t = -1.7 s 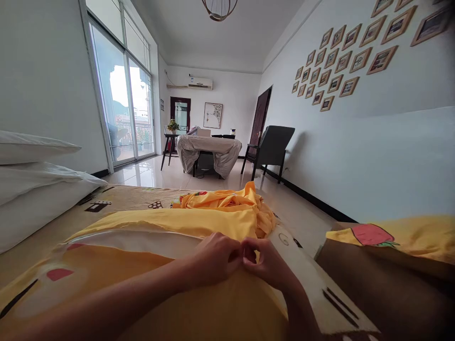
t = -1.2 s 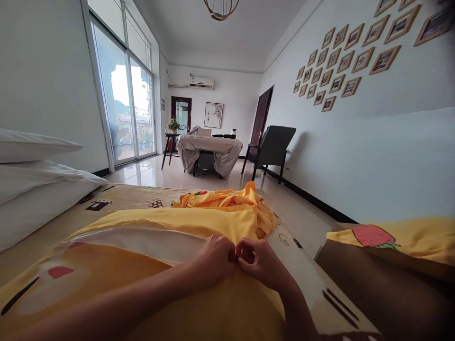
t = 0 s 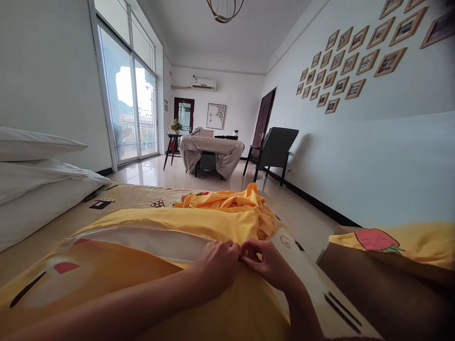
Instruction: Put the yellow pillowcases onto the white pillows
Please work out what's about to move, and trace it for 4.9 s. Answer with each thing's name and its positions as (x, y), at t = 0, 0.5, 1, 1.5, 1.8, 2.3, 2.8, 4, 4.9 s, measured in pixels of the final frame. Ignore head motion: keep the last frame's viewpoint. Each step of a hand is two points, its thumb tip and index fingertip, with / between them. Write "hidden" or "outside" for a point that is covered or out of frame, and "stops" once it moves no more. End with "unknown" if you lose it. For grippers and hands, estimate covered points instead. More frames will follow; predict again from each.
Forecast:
left hand: (236, 260)/(236, 261) (236, 258)/(234, 262) (231, 256)/(230, 259) (229, 259)/(229, 260) (232, 254)/(228, 262) (237, 245)/(232, 256) (229, 252)/(227, 262) (237, 246)/(235, 259) (238, 255)/(237, 257)
right hand: (242, 258)/(242, 261) (240, 257)/(243, 261) (242, 258)/(244, 263) (242, 262)/(242, 267) (243, 260)/(242, 265) (241, 254)/(242, 264) (241, 261)/(242, 266) (242, 254)/(247, 269) (240, 248)/(248, 262)

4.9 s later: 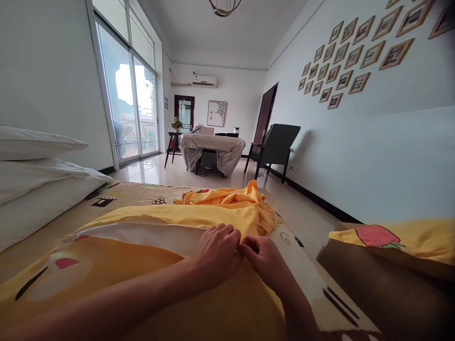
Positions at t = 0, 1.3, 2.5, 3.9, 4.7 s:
left hand: (236, 251)/(235, 253) (220, 244)/(216, 254) (219, 246)/(215, 256) (174, 235)/(167, 248) (138, 232)/(135, 244)
right hand: (238, 243)/(246, 257) (244, 260)/(242, 263) (228, 254)/(228, 257) (238, 262)/(239, 262) (234, 259)/(235, 261)

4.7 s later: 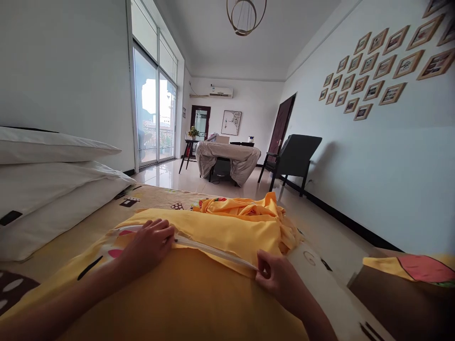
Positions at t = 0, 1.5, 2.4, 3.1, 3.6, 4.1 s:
pillow in a yellow cartoon pillowcase: (193, 282) (170, 271) (173, 273) (179, 275) (172, 271) (167, 269)
left hand: (172, 235)/(169, 246) (134, 239)/(126, 252) (113, 236)/(114, 244) (123, 251)/(138, 244) (124, 251)/(118, 261) (132, 242)/(132, 255)
right hand: (262, 273)/(264, 275) (151, 247)/(155, 256) (152, 250)/(147, 246) (143, 257)/(140, 257) (143, 256)/(137, 262) (137, 258)/(130, 273)

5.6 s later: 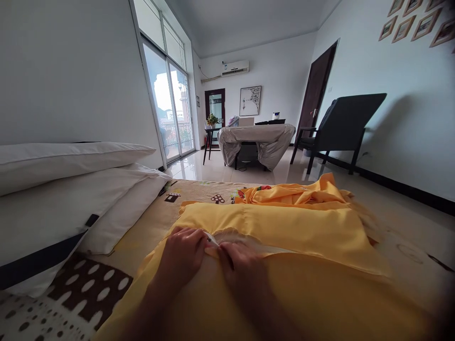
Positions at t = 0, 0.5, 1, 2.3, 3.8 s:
pillow in a yellow cartoon pillowcase: (264, 278) (266, 277) (264, 277) (267, 279) (252, 299)
left hand: (204, 237)/(203, 248) (190, 233)/(190, 245) (177, 233)/(177, 242) (191, 242)/(196, 240) (196, 240)/(180, 245)
right hand: (222, 247)/(220, 255) (222, 249)/(219, 256) (221, 250)/(218, 257) (221, 256)/(215, 251) (284, 282)/(268, 254)

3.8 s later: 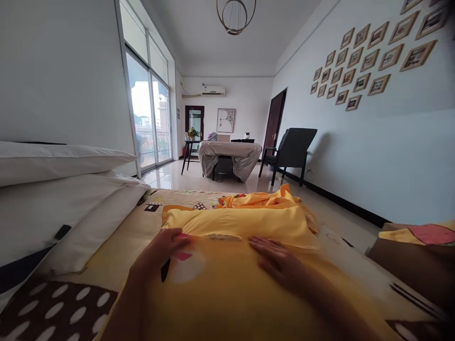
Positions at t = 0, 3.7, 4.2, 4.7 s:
pillow in a yellow cartoon pillowcase: (238, 278) hidden hidden (257, 300)

